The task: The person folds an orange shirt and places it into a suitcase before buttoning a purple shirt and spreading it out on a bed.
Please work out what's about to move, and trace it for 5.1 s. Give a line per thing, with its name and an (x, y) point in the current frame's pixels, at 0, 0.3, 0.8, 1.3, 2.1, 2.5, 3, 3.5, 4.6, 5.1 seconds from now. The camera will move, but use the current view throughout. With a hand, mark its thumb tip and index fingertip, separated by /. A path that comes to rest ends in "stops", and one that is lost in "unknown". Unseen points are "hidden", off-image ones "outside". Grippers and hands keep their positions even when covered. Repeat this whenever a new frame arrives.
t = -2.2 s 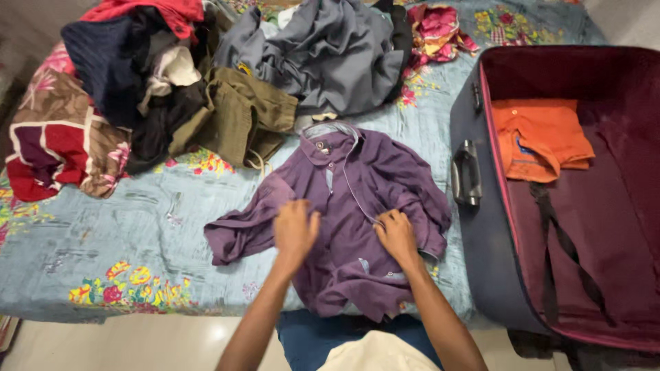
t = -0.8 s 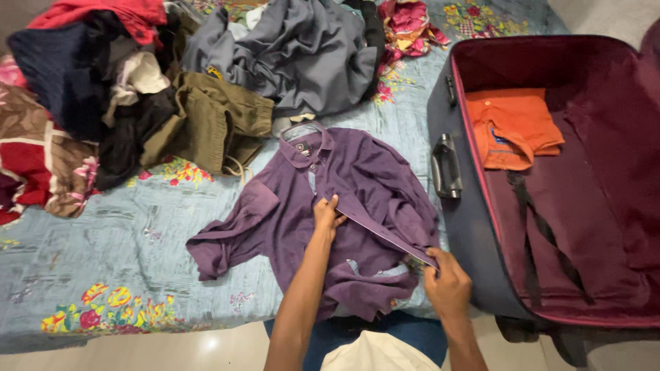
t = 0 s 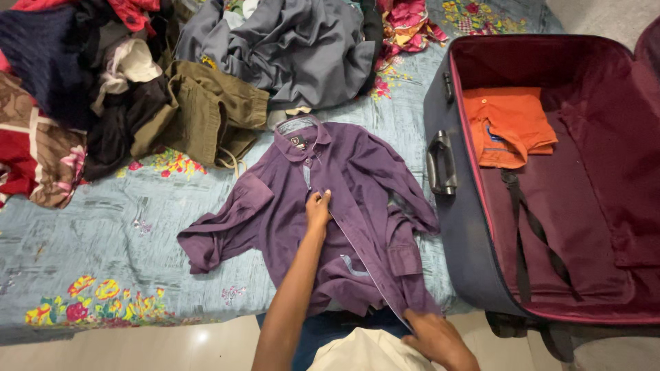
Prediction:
purple button-up shirt: (329, 216) (330, 217) (330, 224) (334, 230) (334, 230) (329, 224) (330, 221) (326, 218) stops
left hand: (328, 191)/(329, 193) (351, 301)/(347, 269) (334, 343)/(331, 339) (314, 256)/(304, 243) (315, 185)/(311, 182) (311, 164)/(307, 151) (310, 163)/(306, 157) (309, 153)/(303, 152) (310, 158)/(303, 158) (311, 156)/(298, 159)
right hand: (406, 340)/(409, 318) (379, 284)/(384, 269) (341, 308)/(344, 282) outside/(320, 359) (323, 208)/(324, 195) (327, 188)/(330, 177) (321, 161)/(327, 158) (319, 143)/(324, 145) (317, 154)/(318, 149) (317, 154)/(318, 148)

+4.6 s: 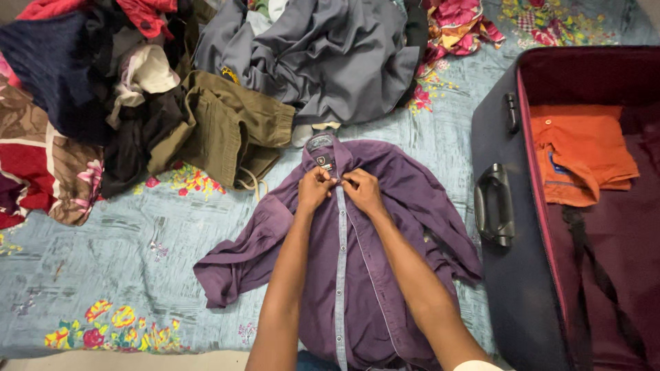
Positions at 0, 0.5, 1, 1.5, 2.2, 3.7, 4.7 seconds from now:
left hand: (335, 181)/(328, 181) (336, 179)/(321, 182) (335, 179)/(323, 181) (336, 179)/(324, 181) (333, 179)/(319, 182) (332, 182)/(322, 173) (326, 177)/(317, 169)
right hand: (344, 182)/(345, 176) (344, 181)/(345, 174) (345, 180)/(348, 174) (344, 178)/(345, 173) (341, 180)/(340, 175) (341, 183)/(342, 178) (352, 230)/(362, 221)

